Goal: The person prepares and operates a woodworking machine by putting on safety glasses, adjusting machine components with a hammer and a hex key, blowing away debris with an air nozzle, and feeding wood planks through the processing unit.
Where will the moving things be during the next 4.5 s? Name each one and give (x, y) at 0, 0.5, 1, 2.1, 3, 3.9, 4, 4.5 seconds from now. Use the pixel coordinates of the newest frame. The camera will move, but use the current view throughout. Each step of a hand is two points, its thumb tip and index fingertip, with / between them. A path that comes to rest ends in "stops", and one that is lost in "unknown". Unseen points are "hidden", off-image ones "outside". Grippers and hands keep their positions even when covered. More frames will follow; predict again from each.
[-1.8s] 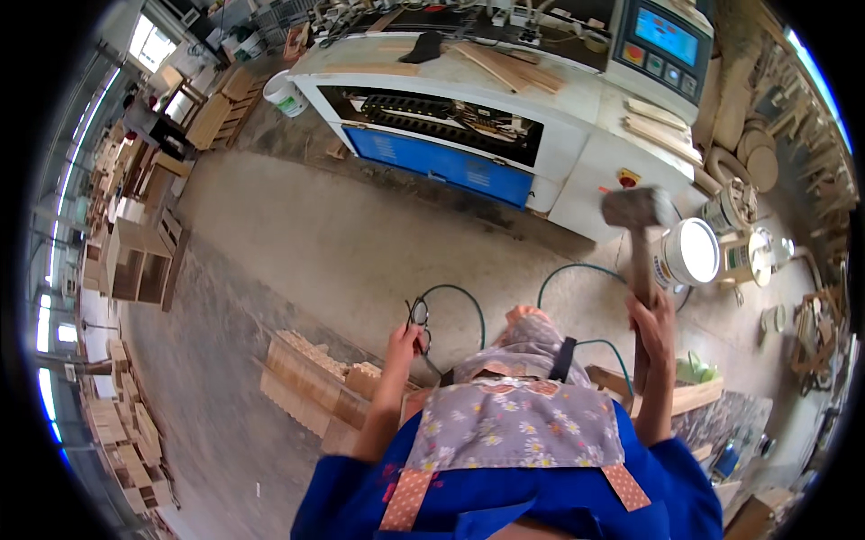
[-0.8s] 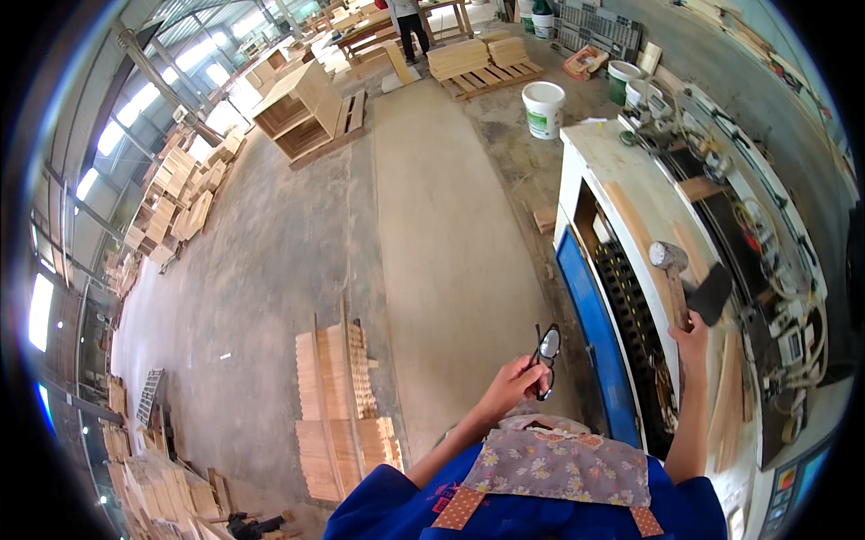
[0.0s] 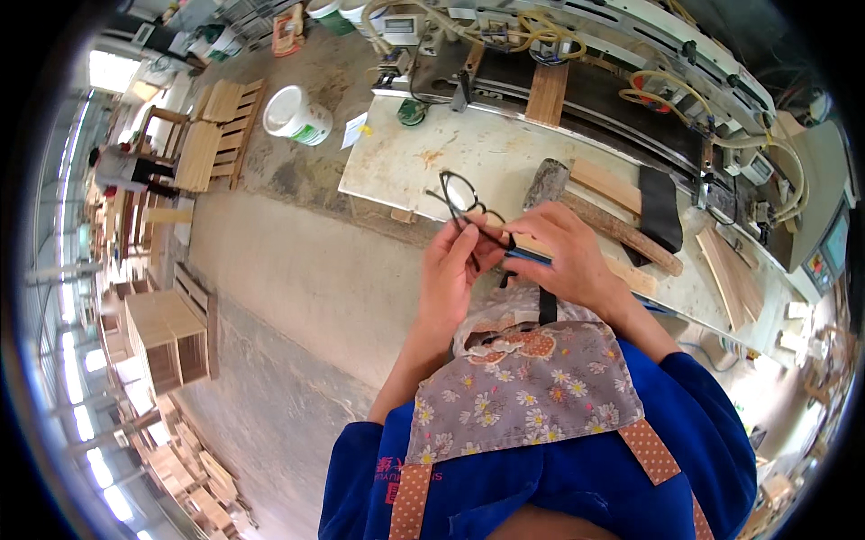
sledge hammer with wooden handle: (592, 217) (592, 217) (592, 217) (592, 217) (592, 217) (528, 184) (471, 169) (453, 180)
black-framed glasses: (473, 216) (469, 145) (477, 142) (349, 102) hidden hidden hidden hidden
left hand: (467, 223)/(484, 216) (474, 153)/(494, 158) (442, 126)/(457, 118) (208, 101)/(199, 80) (121, 88)/(126, 71) (481, 69)/(475, 68) stops
right hand: (519, 255)/(519, 227) (510, 173)/(513, 168) (532, 165)/(530, 158) (584, 224)/(629, 179) unknown

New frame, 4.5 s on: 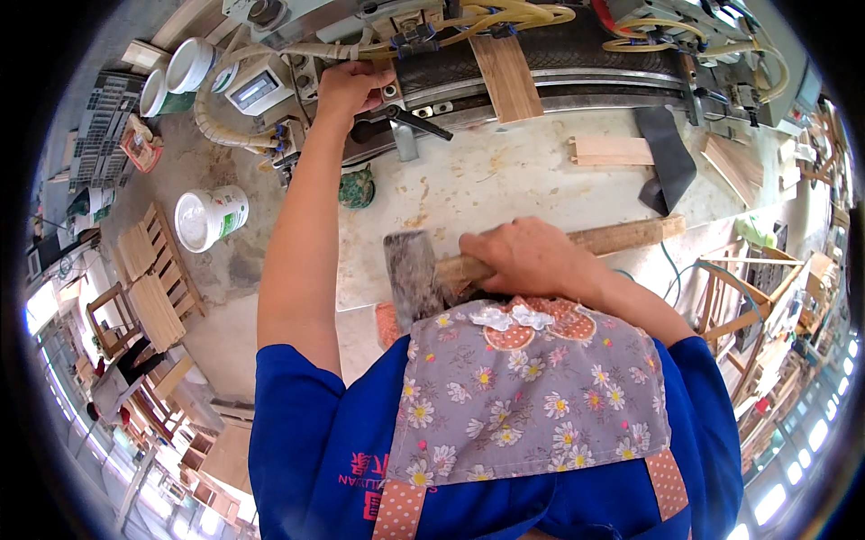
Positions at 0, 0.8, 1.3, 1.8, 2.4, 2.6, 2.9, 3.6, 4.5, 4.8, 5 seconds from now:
sledge hammer with wooden handle: (473, 267) (558, 205) stops
left hand: (391, 73)/(380, 74) (391, 78)/(378, 79) (392, 83)/(382, 85) (391, 83)/(379, 84) (393, 79)/(383, 80) (380, 88)/(377, 90) (380, 112)/(385, 110) (378, 114)/(384, 110) (375, 95)/(375, 96) (392, 75)/(382, 79) (394, 75)/(386, 79)
right hand: (493, 260)/(489, 237) (479, 151)/(475, 103) (450, 131)/(448, 93) (413, 165)/(431, 131) (405, 166)/(425, 127) (406, 165)/(425, 128) (405, 165)/(424, 129) (405, 166)/(424, 129) (404, 166)/(425, 128) (404, 166)/(425, 128) (421, 177)/(432, 144)

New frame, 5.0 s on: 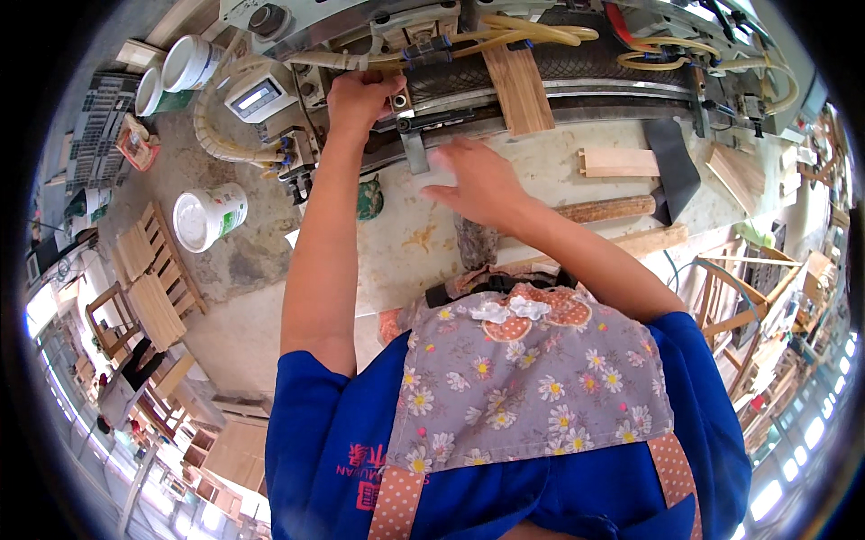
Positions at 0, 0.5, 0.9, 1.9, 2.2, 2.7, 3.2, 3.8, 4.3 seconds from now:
black clamp lever handle: (437, 119) (425, 123) (422, 126) (406, 136) (415, 143) (403, 135) (419, 137) stops
left hand: (399, 78)/(390, 82) (395, 80)/(388, 81) (399, 81)/(378, 85) (395, 81)/(379, 76) (406, 90)/(390, 85) (496, 170)/(457, 168) (482, 187)/(459, 185) (436, 190)/(436, 149) unknown
right hand: (428, 183)/(438, 150) (422, 136)/(449, 122) (421, 137)/(451, 135) (384, 140)/(418, 164) (391, 146)/(427, 175) (379, 156)/(389, 187) (404, 159)/(406, 186) (445, 170)/(443, 179) outside/(734, 535)

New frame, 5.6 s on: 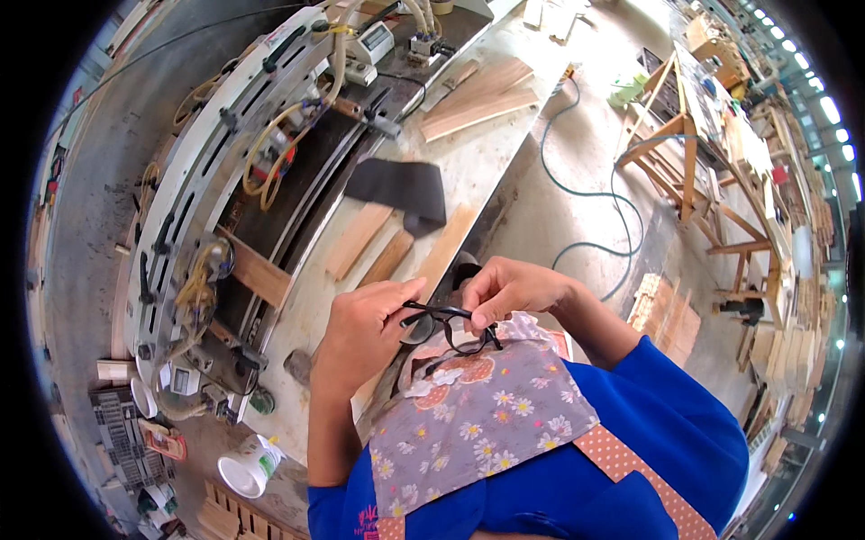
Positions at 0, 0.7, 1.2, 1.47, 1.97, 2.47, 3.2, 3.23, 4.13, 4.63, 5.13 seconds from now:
black-framed glasses: (449, 327) (503, 26) (508, 40) stops
left hand: (411, 310)/(420, 279) (449, 209)/(439, 187) (450, 213)/(440, 197) (473, 177)/(472, 163) (748, 75)/(767, 97) (806, 129)/(810, 146) (691, 102)/(689, 106) (691, 102)/(689, 106) (708, 125)/(707, 128) stops
right hand: (473, 326)/(467, 326) (516, 36)/(517, 38) (523, 49)/(521, 51) (535, 63)/(530, 62) (624, 268)/(622, 270) (661, 262)/(660, 263) (733, 175)/(736, 185) (734, 174)/(738, 184) (733, 169)/(741, 167) (737, 158)/(737, 159) (733, 159)/(736, 163)

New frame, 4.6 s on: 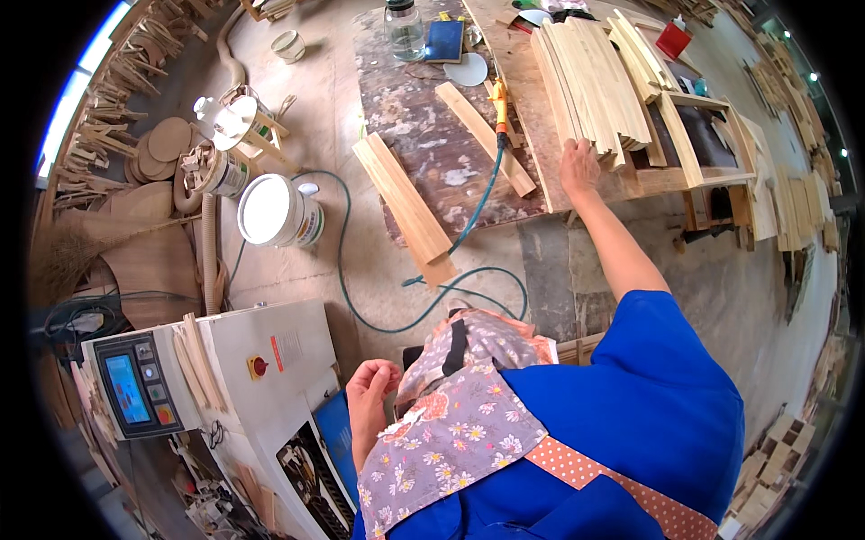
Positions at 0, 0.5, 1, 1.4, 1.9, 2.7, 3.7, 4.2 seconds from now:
curved light wooden plank: (556, 92) (550, 92) (570, 130) (596, 114) (278, 390) outside outside outside
left hand: (384, 367)/(389, 367) (389, 365)/(394, 367) (392, 362)/(397, 362) (412, 359)/(416, 362) (301, 449)/(292, 429) outside outside outside
right hand: (570, 150)/(573, 149) (565, 154)/(577, 153) (605, 187)/(590, 186) (572, 147)/(544, 143) (334, 449)/(365, 457) outside outside outside

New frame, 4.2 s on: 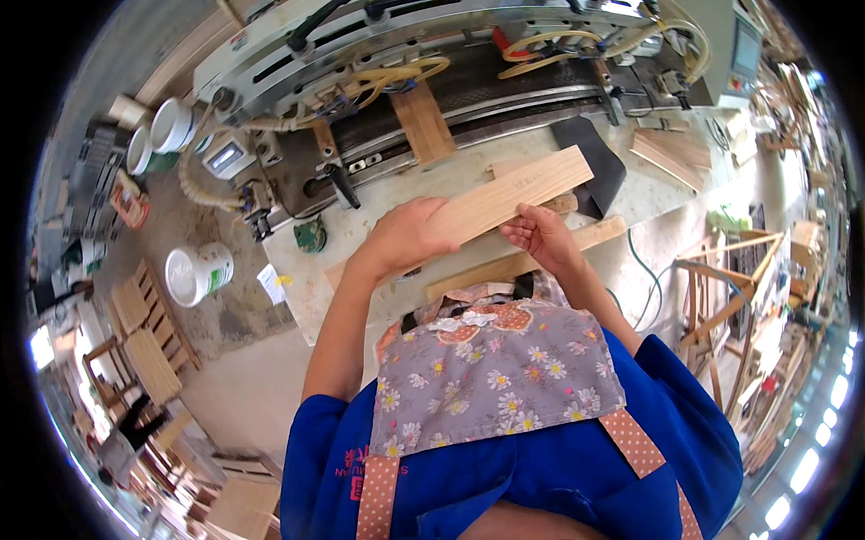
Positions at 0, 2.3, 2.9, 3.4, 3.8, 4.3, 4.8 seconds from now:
curved light wooden plank: (480, 209) (482, 206) (482, 206) (494, 205) (494, 202) (483, 179) (491, 164)
brown flat wooden board: (422, 119) (433, 109) (461, 110) (455, 112) (464, 109) (448, 112) (436, 103)
left hand: (451, 243)/(446, 208) (458, 178)/(427, 153) (416, 231)/(390, 192) (489, 231)/(480, 175) (488, 226)/(482, 175) (464, 217)/(466, 170) (451, 201)/(452, 157)
right hand: (525, 205)/(511, 212) (593, 180)/(582, 178) (615, 171)/(606, 168) (617, 192)/(611, 189) (616, 181)/(609, 193) (610, 179)/(602, 187) (625, 273)/(614, 276)

